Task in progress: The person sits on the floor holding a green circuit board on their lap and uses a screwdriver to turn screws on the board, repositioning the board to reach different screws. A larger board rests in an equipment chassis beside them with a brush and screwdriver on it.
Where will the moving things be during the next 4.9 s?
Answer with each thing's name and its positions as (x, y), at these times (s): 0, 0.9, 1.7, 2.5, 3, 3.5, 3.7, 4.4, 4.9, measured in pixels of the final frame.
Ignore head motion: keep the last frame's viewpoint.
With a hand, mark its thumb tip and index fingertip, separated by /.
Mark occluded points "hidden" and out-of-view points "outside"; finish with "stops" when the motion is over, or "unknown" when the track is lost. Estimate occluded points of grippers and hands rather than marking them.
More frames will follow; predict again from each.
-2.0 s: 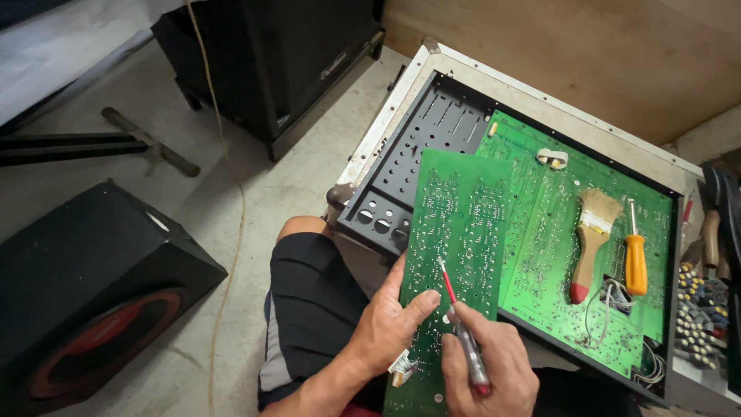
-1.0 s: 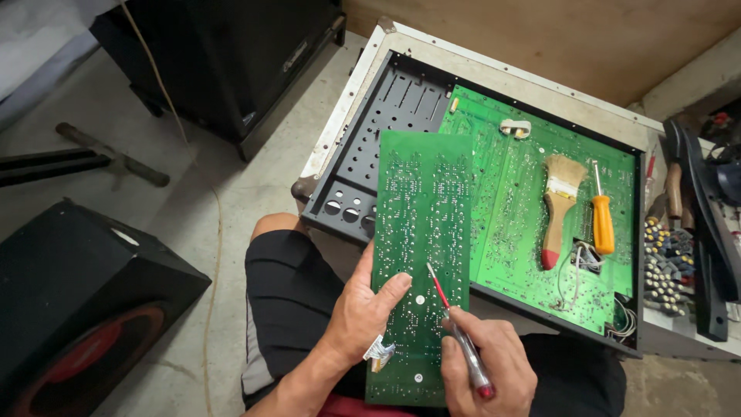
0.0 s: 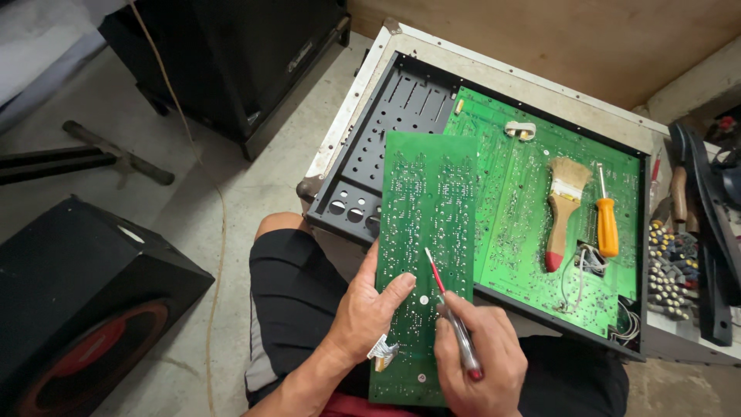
red and clear tester screwdriver: (452, 315) (444, 317) (457, 315) (487, 283) (486, 272) (488, 273) (512, 266) (494, 269) (493, 269)
right hand: (446, 322)/(453, 297) (439, 323)/(446, 300) (455, 318)/(457, 295) (496, 294)/(485, 273) (495, 281)/(482, 264) (498, 278)/(485, 262) (525, 272)/(513, 254) (493, 266)/(492, 260) (488, 269)/(489, 261)

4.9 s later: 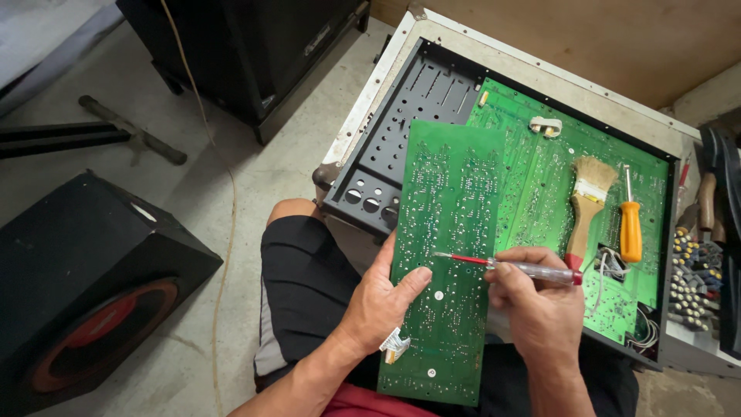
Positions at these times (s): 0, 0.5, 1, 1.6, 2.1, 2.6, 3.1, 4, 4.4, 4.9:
long green circuit board: (446, 259) (446, 258) (446, 259) (440, 259) (433, 260) (432, 260) (429, 262) (433, 261) (438, 261) (446, 260)
red and clear tester screwdriver: (507, 266) (505, 264) (495, 301) (519, 307) (493, 328) (492, 310) (487, 291) (507, 272) (500, 259) (485, 255)
right hand: (502, 266)/(503, 258) (498, 264)/(499, 256) (484, 299)/(496, 290) (505, 310)/(518, 293) (482, 321)/(500, 316) (480, 306)/(498, 303) (475, 289)/(491, 283) (497, 273)/(508, 256) (490, 263)/(501, 245) (477, 257)/(486, 239)

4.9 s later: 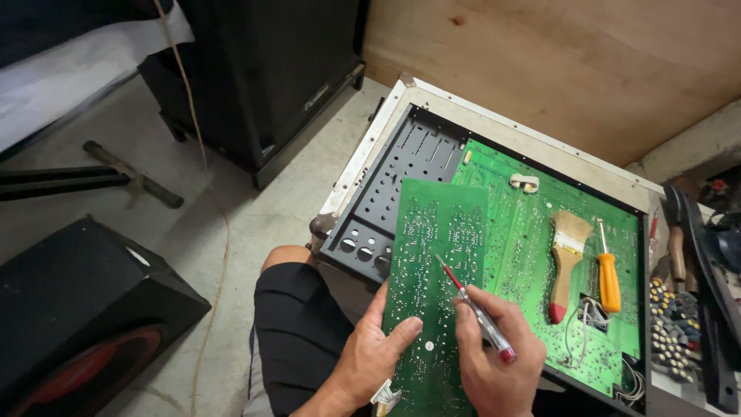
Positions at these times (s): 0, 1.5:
long green circuit board: (435, 310) (419, 305)
red and clear tester screwdriver: (472, 306) (527, 301)
left hand: (419, 320)/(412, 275) (404, 316)/(401, 272)
right hand: (465, 308)/(473, 290) (524, 304)/(529, 291)

